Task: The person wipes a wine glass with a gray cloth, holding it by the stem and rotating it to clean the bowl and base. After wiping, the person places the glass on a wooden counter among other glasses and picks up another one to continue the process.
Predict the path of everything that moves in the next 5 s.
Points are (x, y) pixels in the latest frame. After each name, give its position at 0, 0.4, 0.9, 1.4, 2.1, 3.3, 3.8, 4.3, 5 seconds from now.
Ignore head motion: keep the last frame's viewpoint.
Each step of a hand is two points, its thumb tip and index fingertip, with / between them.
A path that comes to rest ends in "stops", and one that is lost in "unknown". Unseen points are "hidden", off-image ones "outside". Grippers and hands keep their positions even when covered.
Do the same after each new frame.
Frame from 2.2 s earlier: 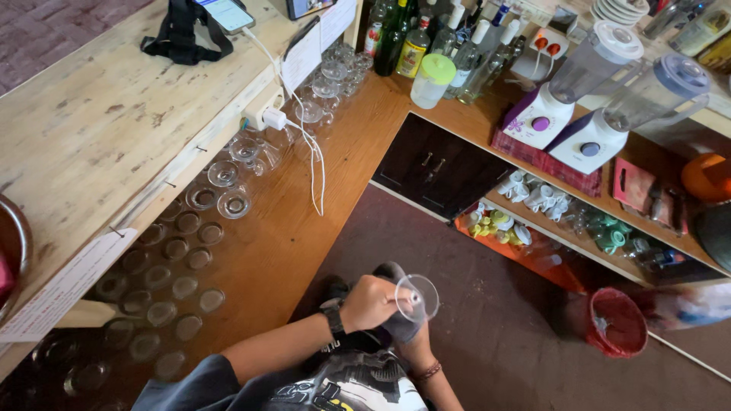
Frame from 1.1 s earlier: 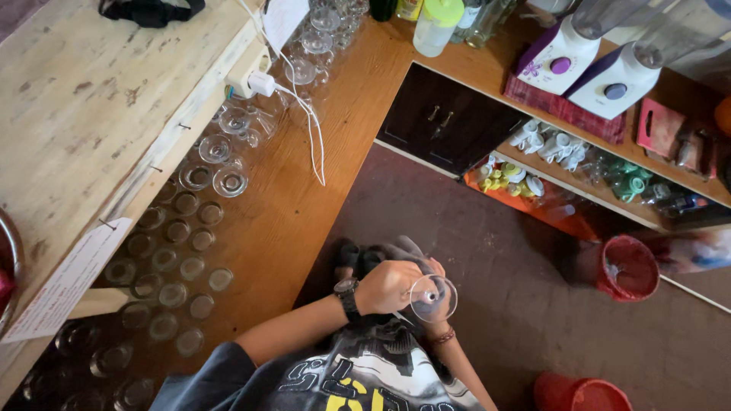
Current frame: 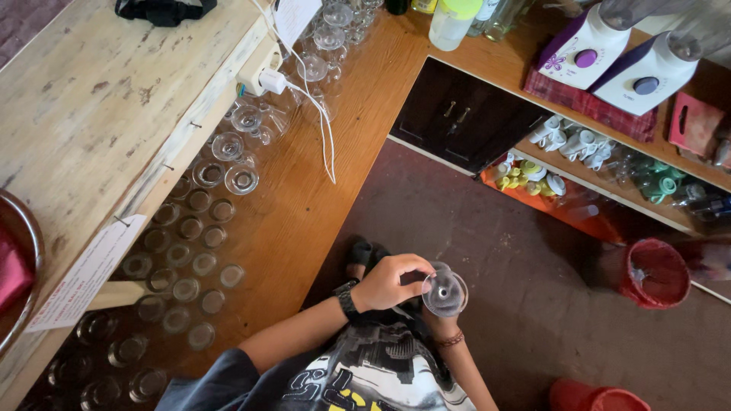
clear wine glass: (443, 292) (444, 293) (448, 289) (444, 287) (440, 284) (428, 275) (427, 275) (415, 265) (400, 266)
gray cloth: (443, 291) (442, 293) (436, 294) (433, 292) (434, 292) (426, 283) (428, 283) (423, 280) (435, 264)
left hand: (428, 288)/(431, 275) (428, 290)/(431, 277) (424, 286)/(429, 274) (421, 274)/(423, 271) (419, 273)/(421, 268) (421, 280)/(422, 256) (426, 283)/(424, 267) (420, 271)/(416, 257) (415, 274)/(415, 261)
right hand: (422, 282)/(425, 273) (426, 283)/(428, 276) (428, 281)/(427, 278) (423, 282)/(425, 278) (424, 282)/(423, 275) (408, 278)/(410, 265) (408, 280)/(415, 259) (402, 280)/(410, 257) (426, 284)/(426, 265)

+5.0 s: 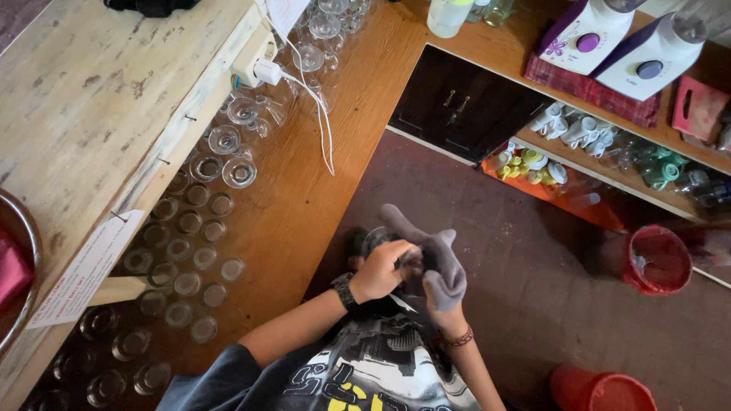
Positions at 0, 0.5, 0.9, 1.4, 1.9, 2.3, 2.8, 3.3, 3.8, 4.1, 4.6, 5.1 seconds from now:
clear wine glass: (402, 259) (403, 263) (398, 261) (403, 254) (405, 258) (408, 247) (407, 248) (406, 247) (408, 250) (409, 251) (412, 254) (432, 264)
gray cloth: (437, 257) (437, 262) (423, 263) (422, 268) (426, 266) (441, 266) (426, 275) (417, 278) (419, 282) (422, 283) (420, 280) (431, 287)
left hand: (417, 267)/(418, 254) (415, 269)/(418, 254) (408, 265)/(412, 248) (408, 263)/(410, 250) (410, 263)/(408, 253) (408, 249)/(407, 239) (406, 248)/(401, 239) (407, 249)/(402, 242) (409, 251)/(405, 239) (409, 252)/(405, 239) (412, 256)/(407, 242) (409, 263)/(425, 252)
right hand: (429, 277)/(429, 258) (421, 274)/(424, 256) (403, 282)/(426, 238) (407, 272)/(413, 256) (404, 274)/(424, 254) (419, 268)/(431, 253) (404, 278)/(411, 246) (398, 288)/(403, 252) (400, 286)/(406, 259) (402, 289)/(404, 259) (416, 270)/(417, 251) (420, 277)/(431, 261)

